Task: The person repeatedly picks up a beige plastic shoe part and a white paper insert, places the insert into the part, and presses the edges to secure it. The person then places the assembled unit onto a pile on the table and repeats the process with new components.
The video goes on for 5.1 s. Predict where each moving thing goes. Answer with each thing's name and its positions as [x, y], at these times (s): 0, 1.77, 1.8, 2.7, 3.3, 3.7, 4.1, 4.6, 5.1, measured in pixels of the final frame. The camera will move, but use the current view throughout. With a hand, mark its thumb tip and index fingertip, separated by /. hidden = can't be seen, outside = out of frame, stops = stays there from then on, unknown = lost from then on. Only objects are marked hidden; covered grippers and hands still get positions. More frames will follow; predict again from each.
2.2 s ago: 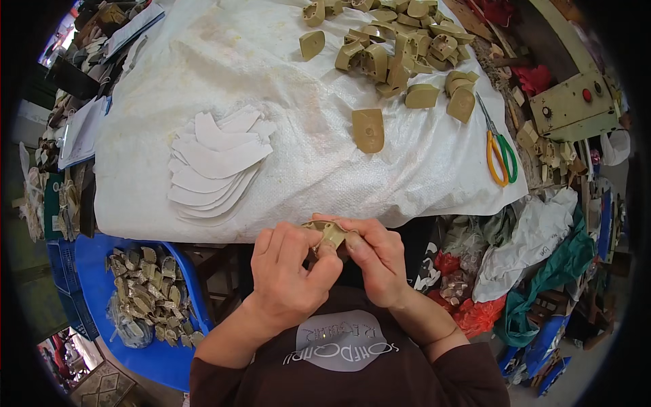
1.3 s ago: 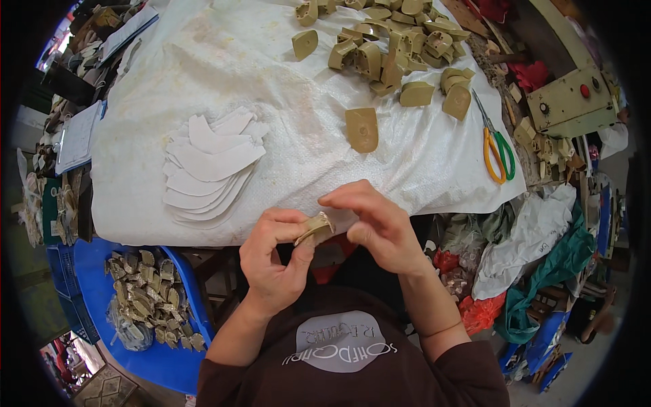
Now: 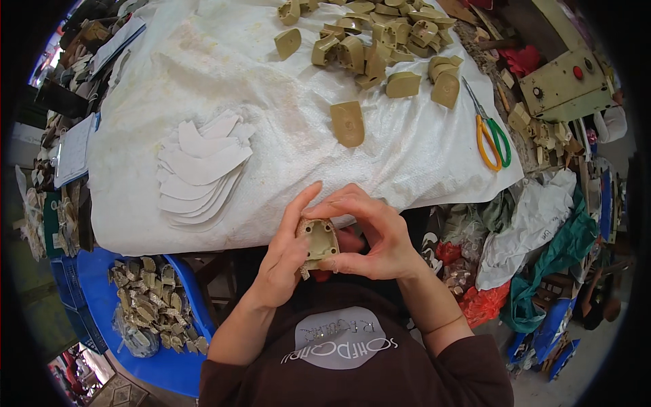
beige plastic shoe heel: [318, 240] [315, 233] [318, 234] [327, 225] [304, 221] [129, 286] hidden hidden hidden
beige plastic shoe heel: [347, 123] [347, 123] [347, 123] [347, 123] [347, 123] [347, 123] [347, 123] [347, 123] [339, 217]
curved white insert strip: [201, 148] [201, 148] [201, 148] [201, 148] [201, 148] [201, 148] [201, 156] [266, 193] [266, 207]
left hand: [309, 239]/[312, 189] [323, 253]/[304, 206] [321, 254]/[306, 210] [336, 228]/[310, 212] [315, 227]/[282, 210] [138, 285]/[118, 285] [163, 250]/[151, 237] [255, 197]/[275, 167] [258, 214]/[279, 184]
right hand: [322, 263]/[321, 208] [333, 218]/[320, 207] [334, 212]/[320, 207] [341, 198]/[324, 192] [314, 220]/[306, 183] [255, 179]/[240, 157] [250, 156]/[242, 149] [360, 123]/[366, 99] [341, 222]/[357, 198]

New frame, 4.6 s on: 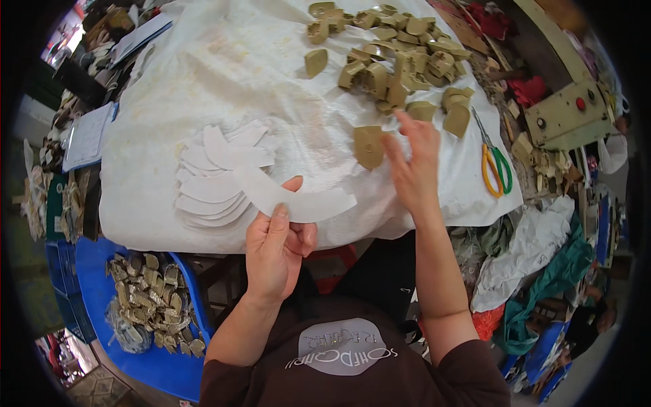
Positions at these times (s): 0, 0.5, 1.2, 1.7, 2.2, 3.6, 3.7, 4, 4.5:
beige plastic shoe heel: [368, 147] [362, 231] [332, 247] [324, 230] [337, 238] [337, 248] [336, 244] [340, 255] [336, 243]
curved white insert strip: [290, 205] [288, 218] [287, 238] [304, 235] [325, 242] hidden hidden hidden hidden
left hand: [278, 208]/[298, 181] [278, 223]/[299, 197] [301, 246]/[316, 219] [301, 241]/[305, 226] [325, 241]/[319, 232] [332, 268]/[333, 270] [326, 263]/[329, 262] [330, 269]/[334, 267] [330, 246]/[324, 239]
right hand: [376, 146]/[384, 125] [357, 236]/[377, 215] [333, 238]/[342, 232] [343, 247]/[331, 231] [336, 254]/[336, 235] [364, 250]/[340, 237] [358, 246]/[334, 234] [345, 256]/[333, 221] [344, 244]/[340, 226]

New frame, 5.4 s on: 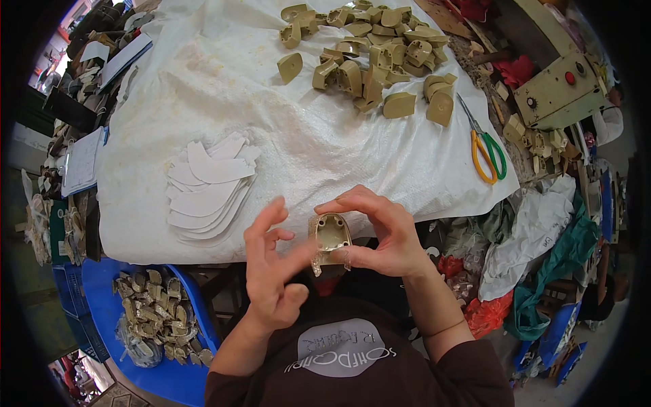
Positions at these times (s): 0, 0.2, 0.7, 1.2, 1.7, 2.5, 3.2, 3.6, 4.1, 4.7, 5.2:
beige plastic shoe heel: [331, 236] [317, 256] [328, 270] [297, 244] [324, 235] [323, 244] [300, 238] [141, 301] hidden hidden hidden
beige plastic shoe heel: [399, 105] [399, 105] [399, 105] [399, 105] [399, 105] [399, 105] [399, 105] [399, 105] [399, 105] [399, 105] [386, 118]
curved white insert strip: hidden hidden hidden [290, 233] [329, 231] [320, 224] [300, 222] [141, 300] hidden hidden hidden
curved white insert strip: [212, 170] [212, 170] [212, 170] [212, 170] [212, 170] [212, 170] [212, 170] [212, 170] [217, 165] [285, 205] [277, 206]
left hand: [319, 274]/[308, 229] [306, 256]/[307, 206] [304, 265]/[306, 207] [291, 239]/[282, 205] [331, 263]/[290, 205] [332, 252]/[304, 234] [308, 244]/[280, 232] [151, 302]/[133, 300] [209, 220]/[197, 185] [265, 207]/[290, 191] [275, 214]/[286, 185]
right hand: [335, 261]/[330, 206] [321, 277]/[315, 224] [312, 250]/[303, 248] [317, 256]/[295, 221] [320, 253]/[319, 219] [342, 219]/[320, 219] [299, 249]/[295, 211] [262, 190]/[244, 171] [272, 165]/[258, 159] [368, 185]/[365, 164] [397, 135]/[396, 123]

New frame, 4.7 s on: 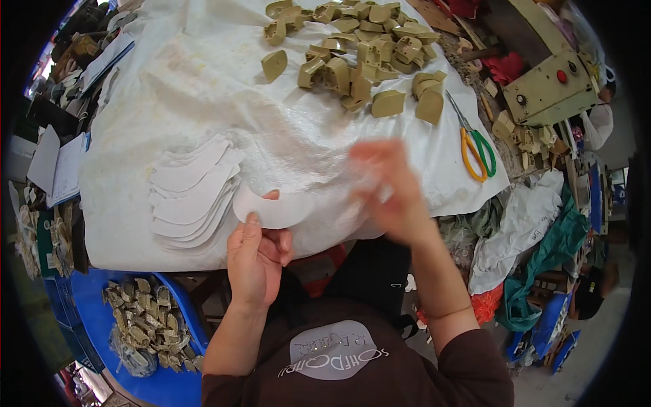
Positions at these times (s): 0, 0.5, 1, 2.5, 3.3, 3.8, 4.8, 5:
beige plastic shoe heel: [388, 104] [375, 116] [355, 178] [298, 243] [306, 269] [290, 265] [317, 262] [316, 263]
curved white insert strip: [271, 211] [262, 212] [256, 225] [288, 248] [296, 260] hidden hidden hidden
left hand: [250, 213]/[275, 195] [261, 221]/[271, 190] [243, 233]/[265, 206] [286, 256]/[286, 238] [311, 267]/[299, 265] [290, 273]/[283, 282] [307, 270]/[303, 274] [317, 273]/[313, 278]
right hand: [357, 187]/[354, 165] [386, 133]/[385, 121] [362, 190]/[358, 158] [321, 253]/[305, 239] [315, 275]/[305, 263] [327, 243]/[313, 236] [333, 254]/[314, 231] [323, 273]/[306, 228]

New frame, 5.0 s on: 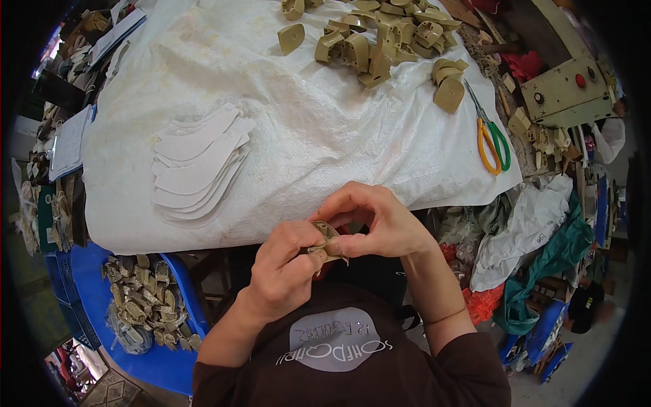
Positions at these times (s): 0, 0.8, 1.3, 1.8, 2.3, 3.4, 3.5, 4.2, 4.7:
beige plastic shoe heel: [325, 241] [322, 228] [329, 227] [314, 235] [314, 241] [322, 232] [324, 232] [333, 232] [317, 217]
curved white insert strip: hidden hidden hidden [302, 216] [308, 234] [323, 213] [324, 215] [331, 209] [320, 196]
left hand: [324, 253]/[321, 256] [326, 236]/[315, 231] [330, 253]/[329, 241] [308, 241]/[300, 188] [302, 243]/[293, 186] [321, 251]/[310, 205] [319, 251]/[310, 206] [340, 236]/[321, 218] [328, 222]/[301, 207]
right hand: [331, 252]/[316, 204] [329, 226]/[333, 218] [339, 245]/[327, 190] [317, 252]/[313, 207] [317, 241]/[300, 223] [345, 209]/[331, 202] [345, 202]/[330, 202] [347, 206]/[330, 203] [325, 217]/[321, 184]

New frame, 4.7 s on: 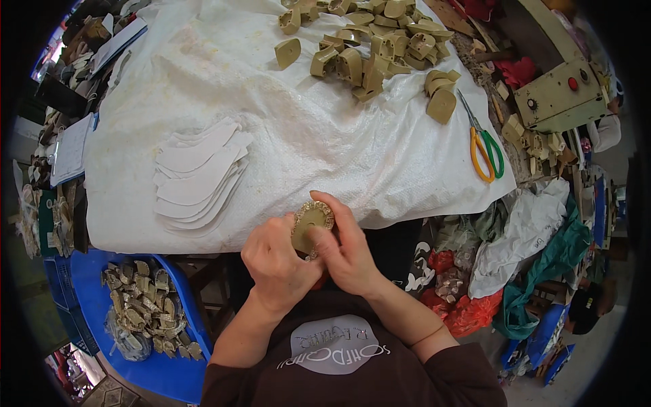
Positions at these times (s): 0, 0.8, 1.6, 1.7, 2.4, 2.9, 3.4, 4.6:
beige plastic shoe heel: [311, 228] [125, 319] hidden hidden hidden hidden hidden hidden
curved white insert strip: [313, 208] [125, 319] hidden hidden hidden hidden hidden hidden
curved white insert strip: [199, 186] [199, 186] [252, 177] [255, 218] [324, 282] [265, 263] [236, 200] [282, 213]
curved white insert strip: [197, 155] [197, 155] [197, 155] [197, 155] [231, 166] [215, 129] [219, 138] [221, 141]
beige plastic shoe heel: [373, 77] [373, 77] [373, 77] [373, 77] [373, 77] [373, 77] [373, 77] [413, 137]
beige plastic shoe heel: hidden hidden hidden hidden [371, 44] [371, 44] [371, 44] [421, 161]
left hand: [322, 232]/[295, 218] [125, 317]/[110, 319] [237, 241]/[221, 203] [250, 227]/[263, 192] [314, 278]/[330, 258] [266, 266]/[285, 242] [235, 202]/[243, 176] [275, 215]/[293, 195]
right hand: [319, 227]/[314, 196] [239, 189]/[224, 172] [306, 179]/[300, 174] [305, 203]/[301, 206] [278, 185]/[269, 169] [242, 158]/[233, 141] [261, 153]/[258, 131] [425, 164]/[426, 143]

